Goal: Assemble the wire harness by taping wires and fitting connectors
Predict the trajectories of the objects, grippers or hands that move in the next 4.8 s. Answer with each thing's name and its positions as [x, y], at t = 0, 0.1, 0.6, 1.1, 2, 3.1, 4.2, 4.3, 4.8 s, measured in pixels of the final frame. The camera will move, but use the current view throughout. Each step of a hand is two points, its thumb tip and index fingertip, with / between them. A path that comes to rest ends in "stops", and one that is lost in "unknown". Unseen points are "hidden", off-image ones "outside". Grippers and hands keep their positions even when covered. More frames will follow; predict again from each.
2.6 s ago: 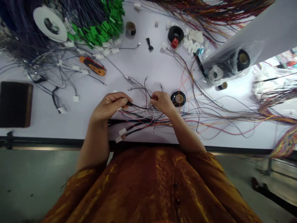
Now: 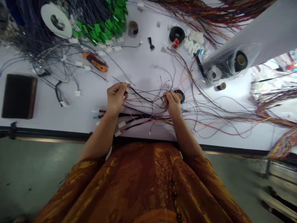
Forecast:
multicolored wire harness with black taped branches: [152, 114] [153, 114] [152, 113] [146, 112] [146, 112] [145, 113] [147, 119] stops
left hand: [128, 82]/[129, 89] [128, 82]/[130, 90] [127, 82]/[128, 88] [118, 77]/[124, 85] [115, 79]/[119, 80] [115, 79]/[121, 79] [112, 80]/[108, 77] [111, 80]/[107, 77] [110, 78]/[107, 76]
right hand: [167, 91]/[163, 98] [170, 89]/[167, 96] [175, 86]/[167, 92] [128, 88]/[128, 84] [127, 71]/[128, 72] [129, 81]/[131, 86] [120, 102]/[117, 94] [122, 102]/[118, 94] [136, 102]/[136, 106]

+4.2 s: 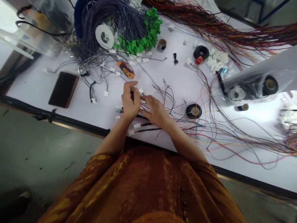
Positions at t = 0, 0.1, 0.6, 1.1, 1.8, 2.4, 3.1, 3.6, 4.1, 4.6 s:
black tape roll: [194, 111] [194, 111] [194, 111] [194, 111] [194, 111] [194, 111] [194, 111] [193, 111] [184, 111] [168, 111]
left hand: [140, 88]/[137, 85] [139, 88]/[135, 85] [138, 85]/[135, 83] [158, 99]/[159, 99] [157, 102]/[156, 105] [157, 101]/[156, 105] [156, 102]/[153, 106] [151, 104]/[147, 107] [152, 105]/[149, 108] [155, 109]/[155, 108]
right hand: [141, 107]/[139, 100] [142, 107]/[140, 100] [154, 109]/[153, 112] [156, 105]/[155, 107] [145, 77]/[145, 82] [152, 85]/[149, 85] [161, 113]/[157, 113] [197, 111]/[200, 113] unknown

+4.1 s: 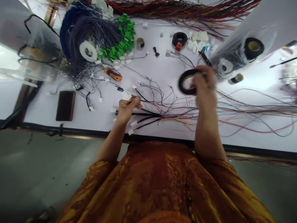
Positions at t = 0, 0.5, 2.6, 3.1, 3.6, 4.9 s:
multicolored wire harness with black taped branches: [160, 115] [158, 115] [160, 106] [159, 110] hidden [162, 111]
black tape roll: [173, 97] [154, 99] [149, 107] [162, 100] [156, 91] [155, 88]
left hand: [140, 97]/[139, 102] [143, 100]/[143, 100] [140, 92]/[141, 95] [140, 89]/[141, 93] unknown

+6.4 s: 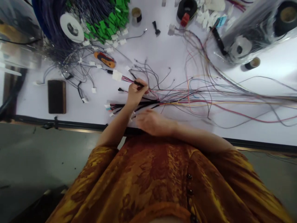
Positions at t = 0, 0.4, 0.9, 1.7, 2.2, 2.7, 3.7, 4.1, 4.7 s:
multicolored wire harness with black taped branches: [159, 102] [159, 104] [155, 104] [155, 108] [159, 106] stops
light blue connector: [220, 22] [220, 22] [220, 22] [220, 22] [220, 22] outside outside hidden hidden
left hand: [149, 89]/[146, 89] [146, 88]/[147, 94] [145, 85]/[144, 91] [142, 91]/[140, 96] [142, 88]/[144, 87] [144, 88]/[145, 89] [143, 87]/[144, 88] [217, 70]/[215, 61] [201, 67]/[204, 66]
right hand: [147, 108]/[148, 110] [154, 84]/[156, 76] [148, 93]/[148, 95] [145, 92]/[145, 94] [173, 60]/[168, 58] [211, 14]/[214, 9] outside unknown

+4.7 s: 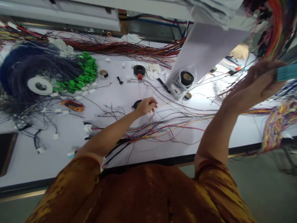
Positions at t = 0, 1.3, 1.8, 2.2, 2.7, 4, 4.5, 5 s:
light blue connector: [287, 72] [89, 122] [102, 125] [106, 128] [103, 127] [95, 119] [94, 119] [101, 120]
left hand: [154, 104]/[155, 103] [91, 118]/[93, 119] [98, 117]/[105, 121] [105, 121]/[108, 121] [101, 118]/[107, 119] [90, 113]/[97, 114] [89, 114]/[97, 114] [98, 117]/[104, 116]
right hand: [269, 73]/[273, 65] [119, 118]/[117, 120] [128, 125]/[129, 125] [136, 118]/[138, 115] [132, 116]/[134, 116] [99, 118]/[102, 120] [102, 119]/[104, 123] [104, 121]/[106, 125]

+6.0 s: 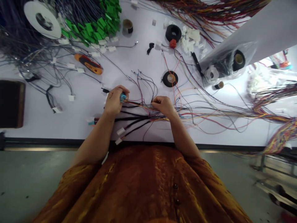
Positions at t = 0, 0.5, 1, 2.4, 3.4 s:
light blue connector: [123, 97] [124, 98] [124, 97] [124, 97] [121, 89]
left hand: [123, 89]/[126, 93] [124, 88]/[127, 93] [123, 90]/[127, 93] [124, 89]/[128, 93] [117, 79]/[123, 81]
right hand: [152, 104]/[152, 105] [155, 101]/[156, 102] [186, 84]/[188, 83] [153, 86]/[155, 92] [135, 88]/[137, 93]

